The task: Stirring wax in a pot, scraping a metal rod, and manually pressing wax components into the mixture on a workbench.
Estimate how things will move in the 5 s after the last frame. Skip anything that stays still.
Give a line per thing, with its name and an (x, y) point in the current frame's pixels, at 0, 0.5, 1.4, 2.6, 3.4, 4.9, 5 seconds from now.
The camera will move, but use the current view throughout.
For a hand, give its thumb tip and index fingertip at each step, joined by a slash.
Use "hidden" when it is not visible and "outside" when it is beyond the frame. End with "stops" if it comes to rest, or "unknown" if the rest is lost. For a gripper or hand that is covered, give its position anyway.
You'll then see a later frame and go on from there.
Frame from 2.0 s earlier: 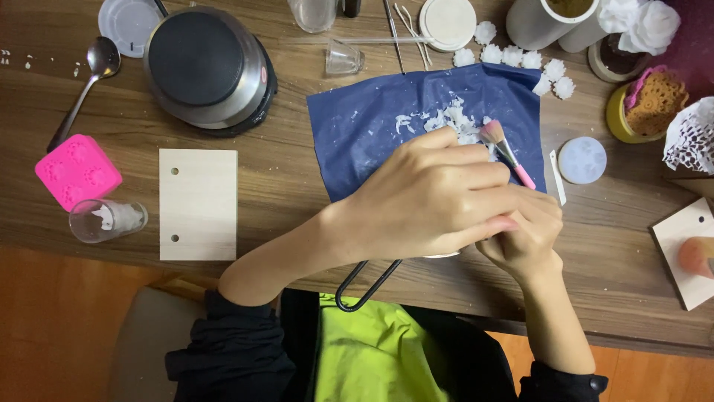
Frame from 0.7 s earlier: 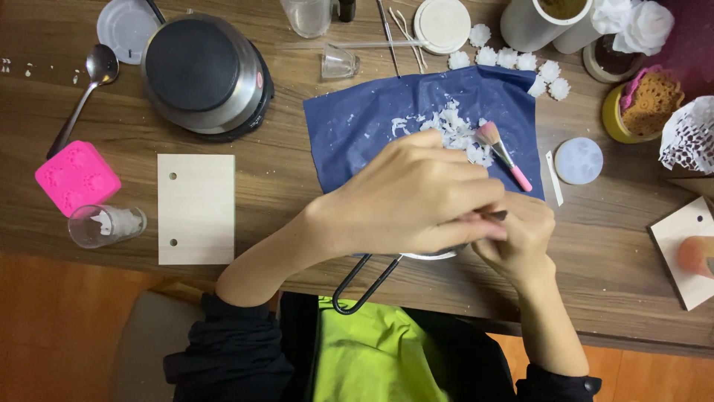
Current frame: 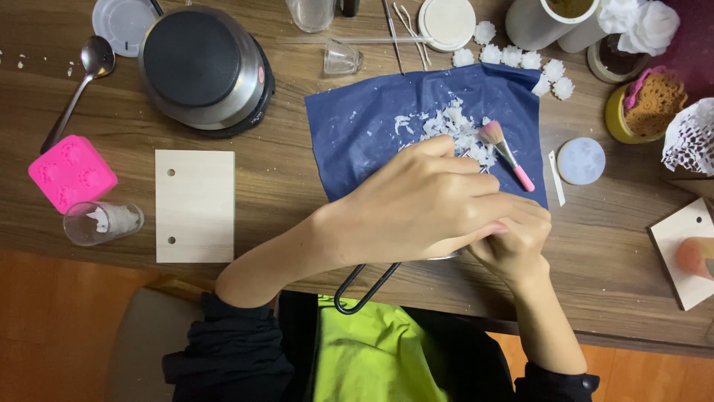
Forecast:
thin metal stirring rod: hidden hidden hidden hidden (454, 245) (494, 228) (487, 214)
left hand: (501, 224)/(493, 212) (496, 194)/(468, 195) (445, 230)/(434, 216) (452, 253)/(439, 252) (412, 163)/(406, 155) (406, 133)/(390, 137) (400, 129)/(396, 140)
right hand: (471, 217)/(490, 232) (468, 199)/(486, 220) (438, 215)/(473, 231) (447, 239)/(469, 247) (454, 260)/(448, 250) (511, 236)/(490, 226) (498, 218)/(478, 215)

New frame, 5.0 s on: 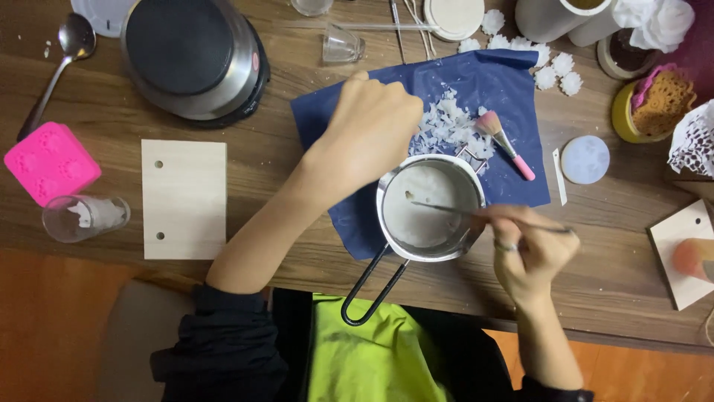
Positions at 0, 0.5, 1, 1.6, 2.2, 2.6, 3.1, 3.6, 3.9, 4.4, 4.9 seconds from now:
thin metal stirring rod: (491, 218) hidden hidden (504, 158) hidden hidden hidden hidden hidden hidden hidden
left hand: (402, 125)/(398, 136) (536, 211)/(525, 176) (523, 188)/(510, 165) (511, 151)/(500, 146) (509, 161)/(483, 156) (499, 169)/(465, 175) (440, 211)/(462, 208) (438, 230)/(471, 240) (472, 227)/(476, 232) (512, 266)/(532, 206) (458, 204)/(440, 220)
right hand: (503, 223)/(481, 218) (481, 201)/(474, 210) (465, 194)/(478, 204) (481, 181)/(494, 209) (475, 191)/(490, 214) (465, 194)/(480, 216) (447, 215)/(465, 223) (438, 222)/(449, 223) (435, 205)/(439, 207) (454, 218)/(458, 227) (439, 186)/(440, 200)

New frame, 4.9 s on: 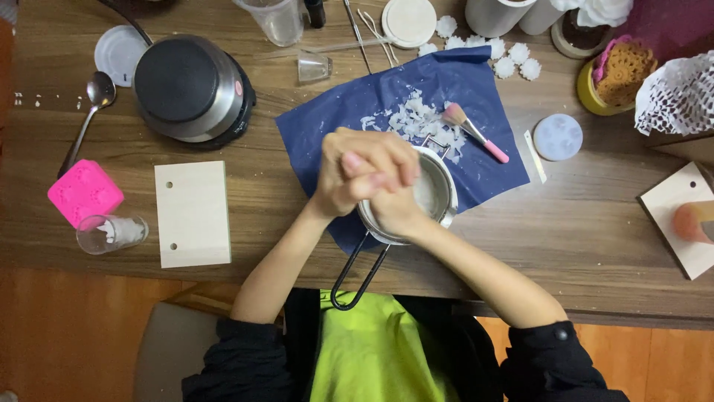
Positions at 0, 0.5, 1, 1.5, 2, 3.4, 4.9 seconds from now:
left hand: (392, 174)/(393, 196) (453, 163)/(447, 196) (384, 163)/(381, 196) (410, 169)/(411, 196) (445, 156)/(449, 178) (421, 176)/(411, 195) (454, 143)/(432, 167)
right hand: (398, 171)/(406, 186) (426, 164)/(428, 174) (415, 178)/(415, 186) (420, 182)/(417, 188) (428, 181)/(422, 186) (398, 161)/(383, 156) (424, 129)/(411, 156)

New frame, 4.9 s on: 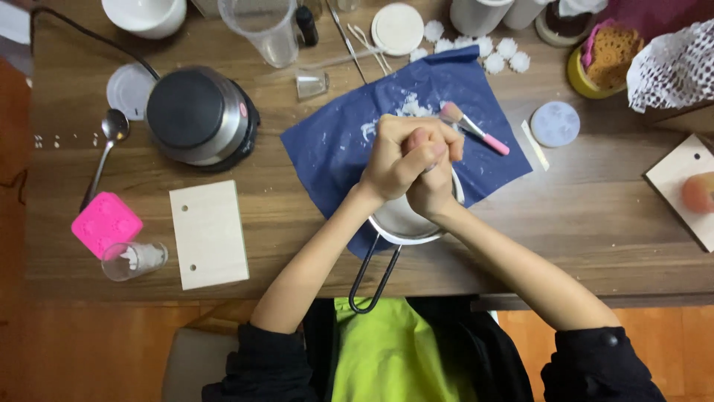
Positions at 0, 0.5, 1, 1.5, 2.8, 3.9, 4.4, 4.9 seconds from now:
thin metal stirring rod: hidden (417, 177) (418, 205) (477, 233) (456, 215) (418, 212) (404, 171) (420, 188)
left hand: (448, 142)/(431, 167) (397, 156)/(400, 146) (393, 158)/(402, 161) (389, 155)/(394, 162) (367, 137)/(367, 139) (392, 155)/(391, 124) (394, 157)/(387, 157) (386, 161)/(389, 157)
right hand: (420, 133)/(411, 160) (415, 170)/(421, 181) (422, 213)/(423, 216) (513, 269)/(498, 250) (479, 232)/(472, 216) (426, 233)/(428, 216) (418, 153)/(418, 169) (427, 187)/(434, 202)

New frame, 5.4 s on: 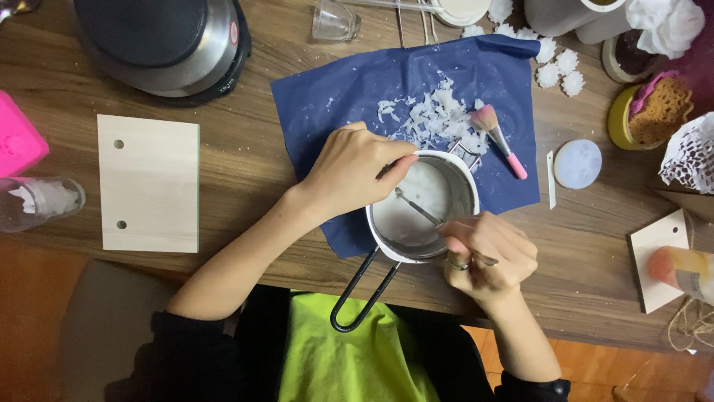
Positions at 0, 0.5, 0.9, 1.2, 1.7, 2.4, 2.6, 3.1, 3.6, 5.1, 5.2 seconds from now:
thin metal stirring rod: (445, 229) (446, 243) (452, 247) (489, 264) (514, 216) (504, 245) (489, 239) (469, 218) (486, 215) hidden hidden
left hand: (408, 158)/(415, 158) (406, 156)/(408, 163) (404, 156)/(403, 164) (409, 155)/(396, 165) (437, 170)/(439, 163) (393, 125)/(405, 110) (407, 130)/(419, 127) (420, 149)/(430, 150) (449, 210)/(444, 204) (432, 201)/(427, 205) (439, 213)/(435, 196)
right hand: (447, 242)/(442, 241) (451, 265)/(441, 253) (456, 277)/(446, 255) (537, 321)/(501, 282) (574, 258)/(546, 232) (543, 269)/(509, 252) (516, 257)/(490, 244) (480, 220)/(470, 222) (466, 234)/(479, 196) (506, 246)/(470, 251) (498, 246)/(464, 250)

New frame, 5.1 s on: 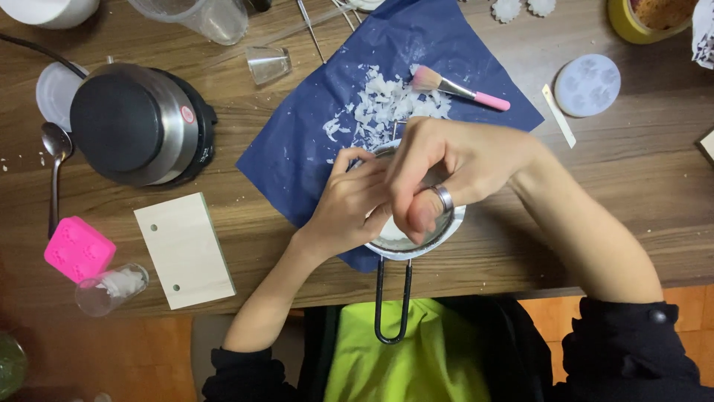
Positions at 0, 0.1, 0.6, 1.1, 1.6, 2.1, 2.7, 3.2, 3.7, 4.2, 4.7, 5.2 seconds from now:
thin metal stirring rod: hidden hidden (375, 220) (406, 215) (398, 215) (390, 215) hidden hidden hidden hidden hidden hidden
left hand: (400, 193)/(399, 198) (408, 202)/(404, 185) (396, 190)/(381, 207) (412, 204)/(398, 200) (408, 202)/(393, 204) (398, 192)/(401, 193) (399, 188)/(391, 193) (391, 196)/(391, 202) (400, 188)/(404, 186) (418, 209)/(390, 203) (402, 193)/(386, 214) (417, 210)/(399, 208)
right hand: (415, 232)/(412, 241) (408, 235)/(405, 241) (379, 222)/(384, 222) (406, 193)/(398, 241) (426, 219)/(420, 230) (408, 218)/(400, 217) (380, 224)/(405, 214) (437, 188)/(423, 209) (448, 200)/(437, 228) (440, 210)/(444, 225) (422, 197)/(442, 205) (422, 206)/(419, 211)

